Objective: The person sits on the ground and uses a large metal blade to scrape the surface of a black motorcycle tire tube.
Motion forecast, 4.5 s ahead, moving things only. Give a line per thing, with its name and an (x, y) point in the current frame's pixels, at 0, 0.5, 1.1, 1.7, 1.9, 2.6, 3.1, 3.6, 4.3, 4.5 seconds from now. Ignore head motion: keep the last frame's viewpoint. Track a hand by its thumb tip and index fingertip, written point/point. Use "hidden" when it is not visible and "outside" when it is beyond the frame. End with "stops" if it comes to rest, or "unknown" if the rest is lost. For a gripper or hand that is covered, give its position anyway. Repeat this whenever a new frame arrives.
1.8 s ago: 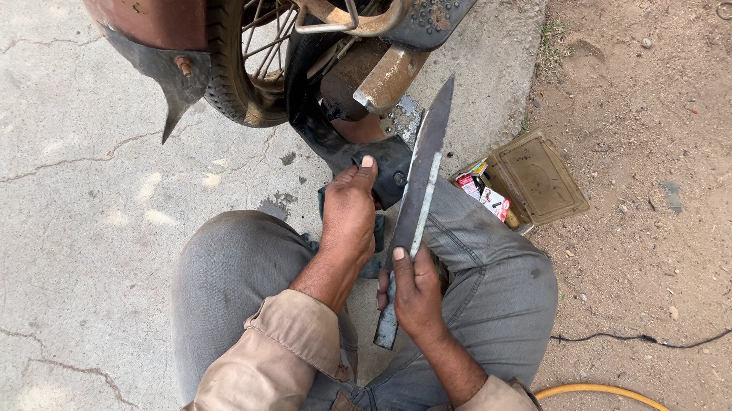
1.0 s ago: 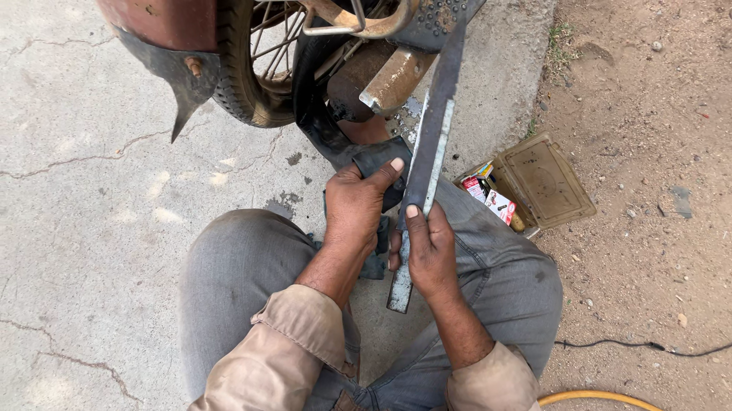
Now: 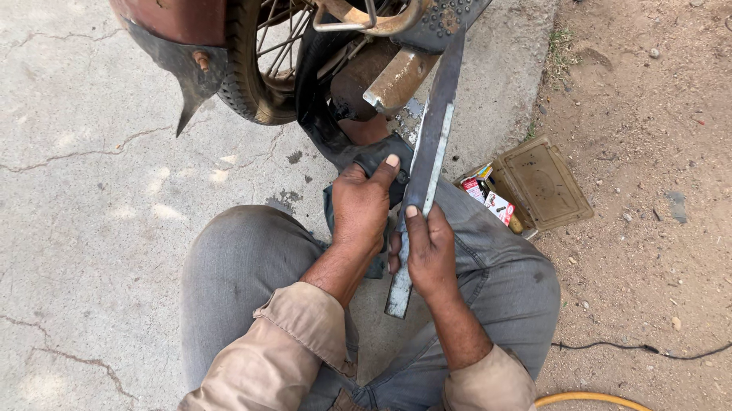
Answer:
large metal blade: (427, 160) (413, 215) (429, 165) (414, 234) (425, 201) (417, 243) (428, 168) (418, 224) (431, 160) (432, 155)
left hand: (393, 160)/(394, 165) (390, 161)/(392, 163) (389, 157)/(389, 179) (382, 154)/(391, 168) (389, 155)/(385, 183) (382, 155)/(381, 180) (385, 153)/(383, 183) (385, 151)/(386, 178) (391, 165)/(397, 178) (380, 159)/(394, 172)
right hand: (411, 208)/(402, 214) (400, 258)/(391, 261) (417, 207)/(407, 215) (402, 277)/(391, 275) (412, 238)/(402, 243) (406, 285)/(395, 285) (418, 208)/(408, 215) (407, 264)/(398, 268) (413, 195)/(400, 196) (414, 196)/(404, 199)

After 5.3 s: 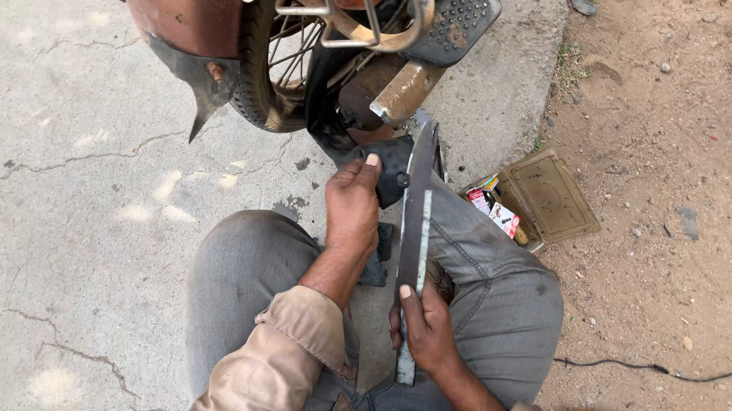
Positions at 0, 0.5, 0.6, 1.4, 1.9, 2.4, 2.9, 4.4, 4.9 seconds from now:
large metal blade: (414, 245) (429, 161) (431, 170) (428, 217) (428, 207) (432, 179) (443, 163) (430, 176) (424, 236)
left hand: (372, 154)/(378, 175) (385, 160)/(389, 186) (385, 158)/(388, 184) (386, 154)/(388, 179) (389, 157)/(393, 177) (397, 163)/(398, 183) (402, 170)/(403, 191) (394, 165)/(397, 182) (388, 160)/(388, 183)
right hand: (404, 286)/(394, 278) (419, 202)/(408, 203) (419, 214)/(409, 216) (420, 253)/(410, 261) (429, 237)/(418, 250) (431, 208)/(419, 217) (431, 197)/(421, 205) (421, 216)/(415, 229) (417, 276)/(409, 284)

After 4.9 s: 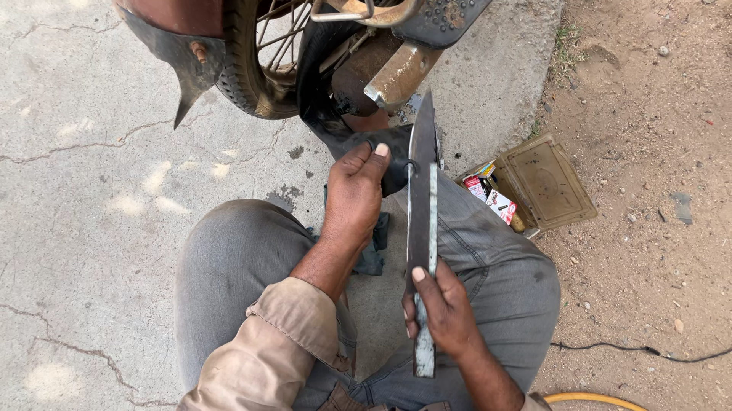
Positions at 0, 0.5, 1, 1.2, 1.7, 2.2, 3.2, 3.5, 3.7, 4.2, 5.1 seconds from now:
large metal blade: (423, 228) (423, 159) (421, 218) (423, 225) (395, 188) (423, 177) (423, 226) (423, 223) (423, 217) (419, 180) (404, 170)
black rubber tire tube: (351, 142) (351, 149) (347, 147) (347, 145) (355, 143) (348, 147) (336, 142) (340, 141) (340, 143) stops
left hand: (387, 150)/(387, 175) (387, 143)/(403, 166) (386, 143)/(400, 161) (400, 148)/(370, 178) (368, 150)/(367, 168) (385, 141)/(407, 158) (358, 129)/(376, 173) (362, 126)/(381, 158) (372, 135)/(393, 147) (366, 137)/(386, 149) (366, 156)/(374, 167)
right hand: (416, 269)/(408, 277) (417, 198)/(409, 202) (415, 264)/(410, 276) (421, 270)/(410, 277) (412, 283)/(419, 267) (431, 216)/(416, 227) (426, 267)/(417, 275) (437, 255)/(428, 271) (438, 252)/(432, 267) (426, 225)/(416, 235) (402, 211)/(391, 224)

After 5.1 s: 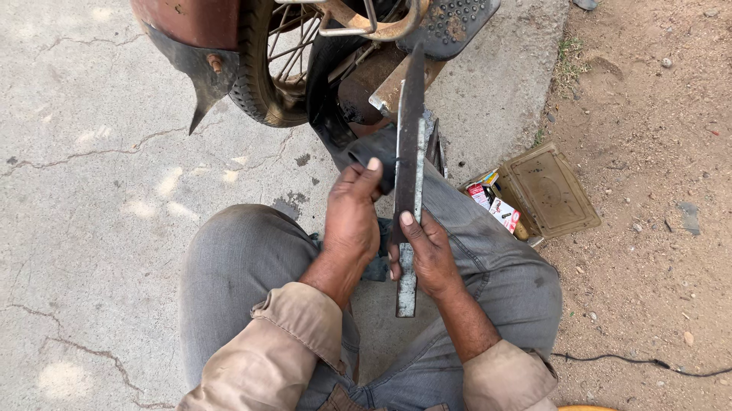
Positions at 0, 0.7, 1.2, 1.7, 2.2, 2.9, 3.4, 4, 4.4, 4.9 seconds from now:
large metal blade: (408, 177) (418, 140) (414, 152) (409, 202) (412, 186) (414, 169) (412, 218) (416, 155) (417, 160) (414, 198)
left hand: (373, 163)/(380, 172) (375, 145)/(389, 159) (375, 148)/(391, 160) (369, 148)/(382, 163) (369, 151)/(388, 163) (376, 152)/(384, 171) (371, 151)/(384, 167) (381, 155)/(397, 171) (381, 157)/(393, 172) (377, 152)/(385, 173)
right hand: (406, 215)/(395, 228) (414, 189)/(400, 192) (406, 199)/(396, 209) (403, 246)/(399, 259) (410, 226)/(405, 242) (407, 220)/(403, 233) (409, 262)/(403, 271) (409, 197)/(402, 209) (407, 212)/(400, 220) (409, 242)/(406, 255)

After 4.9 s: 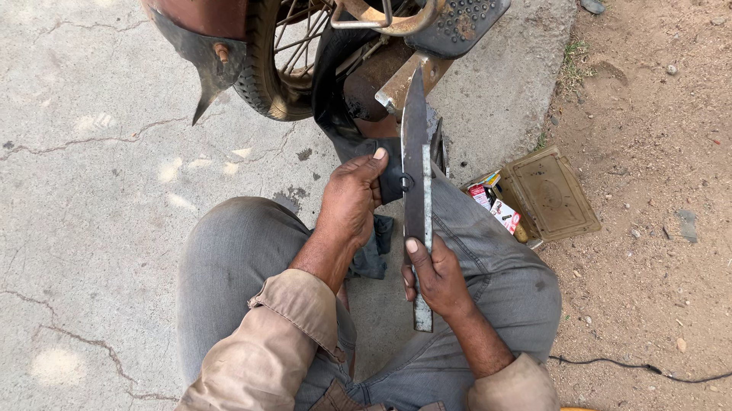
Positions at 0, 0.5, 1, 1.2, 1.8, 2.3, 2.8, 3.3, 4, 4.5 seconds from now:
large metal blade: (416, 196) (419, 222) (419, 158) (419, 152) (413, 195) (417, 208) (410, 208) (412, 204) (437, 132) (443, 144)
left hand: (381, 149)/(388, 170) (375, 146)/(375, 169) (385, 148)/(400, 166) (384, 145)/(394, 166) (373, 144)/(379, 163) (374, 143)/(379, 168) (419, 181)/(401, 146) (390, 164)/(399, 155) (391, 161)/(401, 153) (404, 185)/(410, 145)
right hand: (411, 242)/(407, 254) (419, 266)/(416, 275) (418, 208)/(414, 222) (413, 200)/(407, 211) (413, 244)/(409, 249) (417, 253)/(411, 260) (405, 249)/(401, 261) (412, 249)/(403, 255) (415, 186)/(414, 186) (412, 201)/(407, 179)

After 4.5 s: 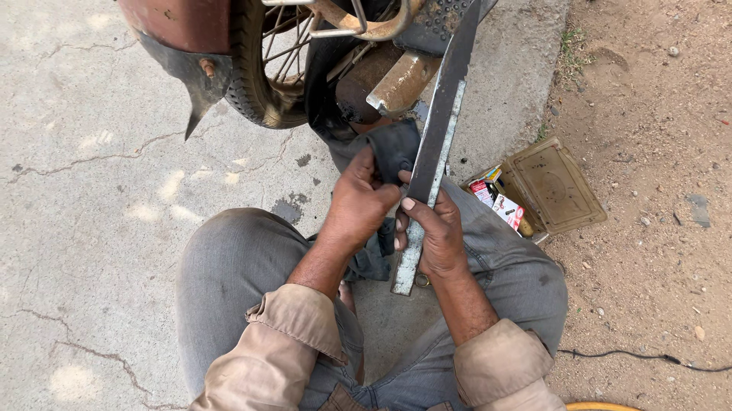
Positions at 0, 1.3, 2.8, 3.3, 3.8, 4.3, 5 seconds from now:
large metal blade: (435, 144) (427, 159) (405, 230) (407, 187) (415, 147) (402, 211) (408, 194)
left hand: (398, 187)/(402, 147) (400, 173)/(399, 157) (381, 161)/(385, 157) (383, 156)/(385, 162) (386, 162)/(389, 166) (385, 159)/(389, 159) (382, 156)/(380, 176)
right hand: (407, 204)/(401, 181) (411, 208)/(404, 204) (394, 272)/(388, 269) (397, 233)/(391, 238) (401, 194)/(394, 189) (387, 252)/(383, 254) (392, 233)/(387, 234)

